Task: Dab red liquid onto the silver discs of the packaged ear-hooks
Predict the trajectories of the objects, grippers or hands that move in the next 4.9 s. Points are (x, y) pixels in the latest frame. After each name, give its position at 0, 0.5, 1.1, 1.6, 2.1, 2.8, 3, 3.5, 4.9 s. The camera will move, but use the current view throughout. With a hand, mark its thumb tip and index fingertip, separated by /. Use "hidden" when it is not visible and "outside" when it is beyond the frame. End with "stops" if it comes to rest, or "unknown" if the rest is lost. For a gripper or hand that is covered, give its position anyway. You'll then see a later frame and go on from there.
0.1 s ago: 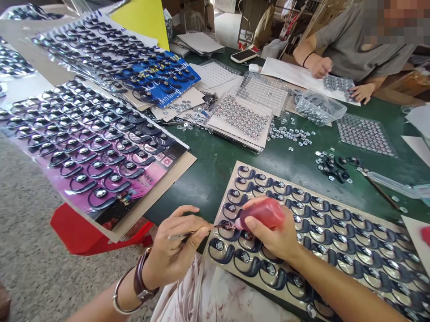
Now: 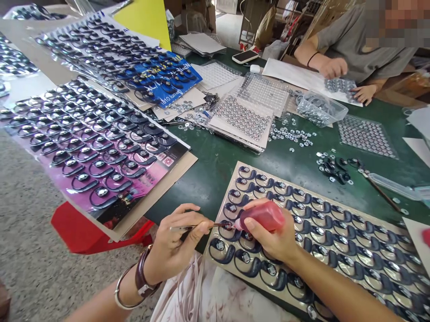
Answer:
red liquid squeeze bottle: (263, 216) (265, 217) (254, 239) (253, 237) (258, 235) (259, 233) (256, 234) (254, 249) (298, 258)
metal tweezers: (192, 227) (192, 223) (202, 271) (205, 270) (206, 268) (196, 276) (190, 275) (182, 256) (240, 280)
left hand: (204, 226)/(211, 232) (203, 222)/(211, 228) (196, 295)/(208, 283) (196, 302)/(209, 289) (199, 293)/(212, 284) (192, 289)/(208, 282) (191, 280)/(206, 277) (191, 255)/(200, 258) (236, 314)/(243, 296)
right hand: (246, 220)/(246, 215) (248, 217)/(248, 213) (236, 242)/(236, 238) (236, 238)/(236, 239) (241, 232)/(242, 235) (241, 232)/(241, 235) (239, 233)/(239, 236) (232, 253)/(237, 241) (276, 257)/(275, 250)

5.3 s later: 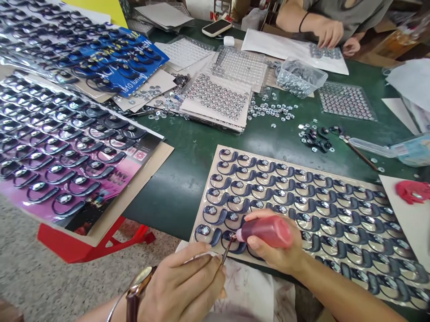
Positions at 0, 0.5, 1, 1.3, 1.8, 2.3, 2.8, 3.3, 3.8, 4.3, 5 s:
red liquid squeeze bottle: (267, 231) (271, 227) (274, 226) (274, 226) (273, 226) (270, 242) (299, 211) (271, 198) (266, 202) (267, 200) (270, 197)
metal tweezers: (223, 259) (224, 256) (224, 256) (224, 256) (216, 257) (196, 252) (211, 257) (226, 232) (227, 231) (227, 229) (229, 226)
left hand: (220, 292)/(227, 275) (215, 294)/(226, 274) (219, 288)/(226, 274) (218, 284)/(227, 274) (207, 268)/(224, 266) (207, 247)/(219, 250) (207, 262)/(224, 262) (222, 251)/(232, 242) (219, 249)/(231, 240) (219, 246)/(231, 241) (220, 244)/(232, 240)
right hand: (249, 236)/(250, 224) (253, 228)/(250, 223) (257, 226)/(255, 222) (256, 224)/(255, 224) (257, 226)/(255, 227) (245, 252)/(249, 227) (293, 235)/(278, 207) (253, 204)/(254, 197) (249, 206)/(250, 202) (250, 204)/(252, 202) (254, 200)/(253, 200)

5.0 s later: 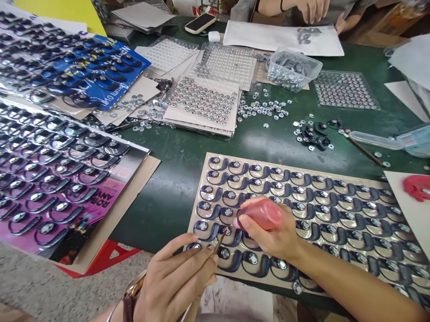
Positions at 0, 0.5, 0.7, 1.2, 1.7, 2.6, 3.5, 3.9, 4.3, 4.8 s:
red liquid squeeze bottle: (261, 215) (262, 215) (263, 216) (263, 219) (258, 228) (255, 195) stops
metal tweezers: (216, 251) (215, 253) (213, 254) (202, 259) (189, 257) (215, 231) (217, 229) (217, 229) (215, 231) (204, 233)
left hand: (205, 275)/(219, 268) (202, 276)/(218, 268) (201, 275)/(217, 268) (201, 266)/(215, 262) (196, 254)/(210, 256) (210, 256)/(221, 242) (205, 254)/(222, 242) (206, 251)/(222, 241) (206, 250)/(222, 241) (203, 236)/(218, 231)
right hand: (243, 219)/(242, 218) (244, 218)/(246, 217) (245, 218)/(246, 219) (244, 220)/(244, 224) (236, 235)/(238, 224) (238, 201)/(238, 195) (243, 195)/(243, 198) (242, 196)/(243, 198) (243, 195)/(243, 198) (241, 198)/(240, 198)

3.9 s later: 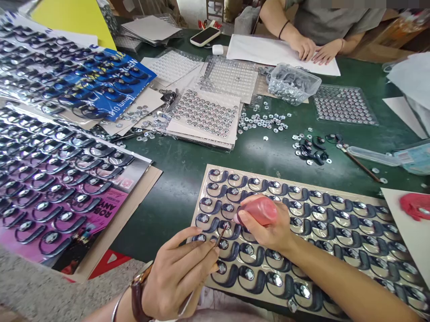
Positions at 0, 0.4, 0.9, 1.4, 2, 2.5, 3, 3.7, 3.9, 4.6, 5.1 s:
red liquid squeeze bottle: (258, 212) (257, 212) (256, 213) (265, 204) (292, 167) (308, 162) stops
metal tweezers: (216, 246) (214, 247) (204, 250) (190, 238) (216, 238) (216, 236) (214, 235) (219, 243) (218, 241) (214, 241) (195, 224)
red cloth: (415, 206) (415, 206) (415, 206) (415, 206) (415, 206) (415, 206) (403, 197) (261, 223) (236, 223) (302, 215) (395, 210)
left hand: (204, 268)/(220, 258) (204, 267)/(220, 259) (203, 252)/(217, 249) (199, 237)/(207, 242) (206, 238)/(220, 223) (212, 231)/(224, 223) (207, 235)/(216, 221) (207, 238)/(221, 233) (207, 237)/(221, 234) (206, 236)/(220, 232) (194, 229)/(207, 218)
right hand: (241, 213)/(242, 215) (242, 212)/(242, 215) (239, 215)/(239, 214) (251, 211)/(248, 204) (301, 167)/(291, 164) (258, 245)/(244, 236) (421, 198)/(421, 195) (268, 236)/(255, 223) (243, 235)/(235, 227) (314, 232)/(297, 215) (353, 189)/(343, 164)

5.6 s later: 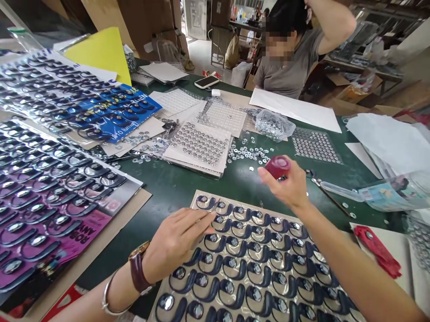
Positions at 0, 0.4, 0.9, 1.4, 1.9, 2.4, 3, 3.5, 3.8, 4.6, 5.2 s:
red liquid squeeze bottle: (277, 168) (244, 180) (238, 188) (239, 188) (241, 186) (242, 185) (243, 187) (243, 187) (241, 188) (243, 201) (239, 202)
metal tweezers: (205, 221) (214, 215) (219, 213) (219, 214) (219, 213) (219, 213) (216, 212) (203, 219) (201, 214) (212, 230) (215, 232)
left hand: (206, 230)/(217, 218) (216, 229)/(221, 219) (221, 237)/(225, 226) (220, 237)/(225, 225) (219, 237)/(224, 226) (218, 236)/(224, 225) (211, 227)/(222, 220) (207, 218)/(218, 213) (206, 213)/(215, 212) (209, 248)/(216, 238) (213, 258)/(220, 249)
right hand: (263, 170)/(267, 172) (233, 180)/(232, 185) (226, 191)/(228, 192) (226, 191)/(229, 194) (229, 186)/(231, 191) (230, 186)/(232, 192) (232, 186)/(234, 196) (231, 187)/(232, 195) (229, 188)/(230, 196) (230, 203)/(231, 201) (226, 205)/(228, 204)

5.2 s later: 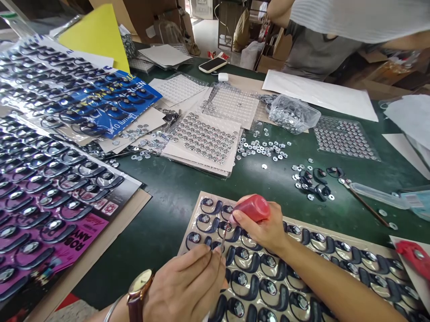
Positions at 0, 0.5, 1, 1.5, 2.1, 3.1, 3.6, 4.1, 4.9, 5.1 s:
red liquid squeeze bottle: (251, 209) (254, 207) (256, 207) (256, 209) (251, 216) (245, 237) (250, 232) (252, 232) (250, 238) (248, 247)
metal tweezers: (222, 248) (222, 247) (221, 248) (211, 253) (191, 245) (209, 277) (210, 275) (208, 278) (185, 281) (180, 269)
left hand: (219, 285)/(227, 270) (215, 288)/(227, 269) (214, 284)/(226, 266) (207, 262)/(223, 256) (201, 241)/(212, 242) (202, 315)/(213, 294) (200, 315)/(213, 297) (200, 311)/(214, 297) (192, 277)/(206, 279) (191, 265)/(201, 269)
right hand: (235, 214)/(238, 212) (240, 209)/(241, 213) (241, 209)/(242, 217) (240, 211)/(241, 221) (231, 223)/(238, 222) (227, 245)/(229, 238) (234, 237)/(236, 234) (234, 235)/(236, 234) (232, 242)/(233, 242) (227, 252)/(231, 248)

